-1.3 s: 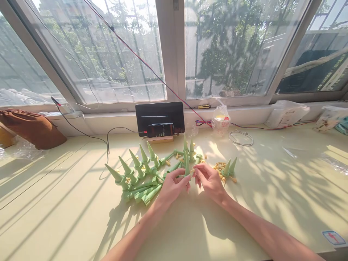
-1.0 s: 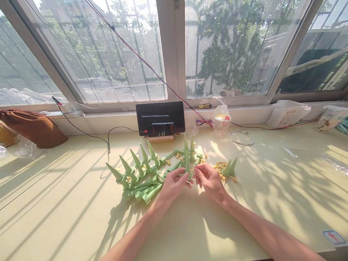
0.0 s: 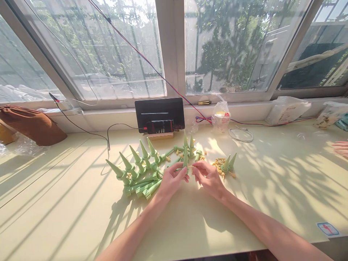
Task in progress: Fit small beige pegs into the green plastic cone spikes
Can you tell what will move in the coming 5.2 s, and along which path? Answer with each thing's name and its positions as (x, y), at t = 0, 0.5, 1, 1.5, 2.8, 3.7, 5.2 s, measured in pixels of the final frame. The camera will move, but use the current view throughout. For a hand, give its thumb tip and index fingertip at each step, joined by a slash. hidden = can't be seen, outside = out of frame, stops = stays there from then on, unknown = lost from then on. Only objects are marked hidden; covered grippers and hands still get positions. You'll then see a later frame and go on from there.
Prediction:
green plastic cone spike: (185, 161) (185, 161) (185, 161) (186, 162) (186, 159) (192, 164) (193, 164)

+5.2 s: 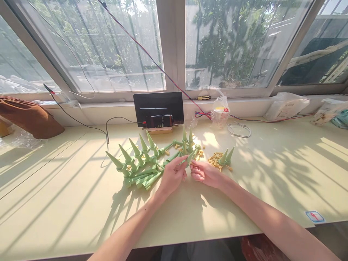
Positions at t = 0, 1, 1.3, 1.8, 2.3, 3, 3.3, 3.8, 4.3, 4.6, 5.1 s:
green plastic cone spike: (190, 157) (186, 163) (186, 163) (186, 163) (187, 156) (187, 158) (186, 159) (189, 160) (190, 158) (185, 153) (186, 155)
left hand: (188, 162)/(189, 158) (186, 161)/(186, 169) (186, 160)/(186, 169) (185, 160)/(186, 167) (190, 163)/(189, 160) (189, 166)/(188, 160) (189, 167)/(188, 162) (190, 167)/(189, 162) (190, 166)/(190, 160) (188, 161)/(187, 159) (189, 163)/(188, 158)
right hand: (191, 160)/(194, 169) (191, 163)/(192, 173) (190, 165)/(195, 174) (190, 165)/(196, 174) (193, 160)/(194, 163) (193, 162)/(194, 167) (192, 163)/(195, 169) (193, 161)/(193, 164) (193, 158)/(193, 159) (193, 160)/(191, 159) (194, 160)/(192, 162)

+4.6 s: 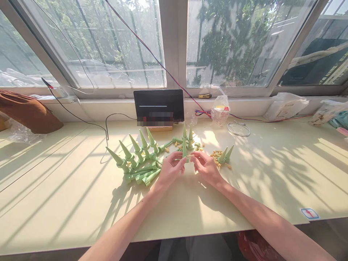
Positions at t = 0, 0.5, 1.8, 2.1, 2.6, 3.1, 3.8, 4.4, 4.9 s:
green plastic cone spike: (184, 151) (186, 152) (189, 156) (188, 155) (185, 150) (185, 151) (186, 151) stops
right hand: (192, 157)/(190, 157) (194, 157)/(192, 160) (193, 157)/(196, 166) (193, 156)/(197, 165) (192, 157)/(191, 157) (191, 160)/(191, 160) (192, 160)/(192, 163) stops

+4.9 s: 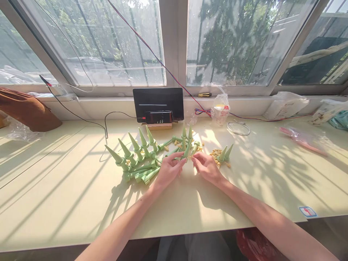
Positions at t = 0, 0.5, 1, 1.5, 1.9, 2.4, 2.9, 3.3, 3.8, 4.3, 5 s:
green plastic cone spike: (187, 152) (188, 153) (188, 153) (185, 158) (185, 158) (185, 159) (186, 157) (187, 156) (189, 155) (188, 156) (186, 162)
left hand: (187, 160)/(186, 155) (187, 161)/(188, 155) (186, 160)/(187, 153) (184, 155)/(184, 160) (185, 155)/(186, 158) (186, 158)/(186, 158) (186, 159)/(187, 159) (186, 160)/(187, 157) (187, 160)/(188, 158) (184, 157)/(188, 166) (186, 157)/(187, 167)

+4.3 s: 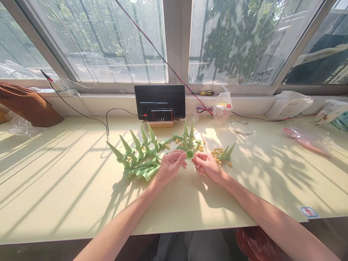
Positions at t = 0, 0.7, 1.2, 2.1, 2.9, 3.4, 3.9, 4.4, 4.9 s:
left hand: (186, 155)/(189, 164) (187, 155)/(188, 165) (188, 157)/(190, 159) (189, 157)/(188, 162) (190, 162)/(187, 160) (190, 164)/(188, 159) (191, 165)/(189, 160) (188, 163)/(188, 161) (186, 163)/(191, 161)

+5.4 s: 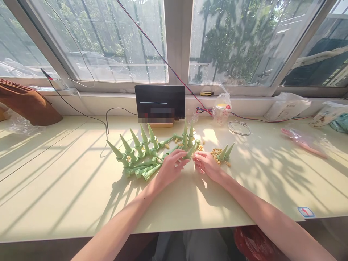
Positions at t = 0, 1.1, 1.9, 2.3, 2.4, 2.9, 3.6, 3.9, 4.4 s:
green plastic cone spike: (189, 154) (189, 156) (187, 158) (185, 160) (185, 160) (187, 154) (189, 153) stops
left hand: (188, 160)/(190, 156) (188, 159)/(191, 158) (188, 158)/(187, 165) (187, 158)/(183, 167) (187, 158)/(183, 167) (189, 155)/(188, 160) (190, 160)/(189, 156) stops
right hand: (193, 155)/(197, 162) (191, 158)/(195, 167) (190, 162)/(194, 171) (190, 164)/(197, 171) (190, 164)/(199, 171) (193, 158)/(196, 166) (194, 159)/(197, 167) (193, 161)/(196, 169) (192, 158)/(193, 167)

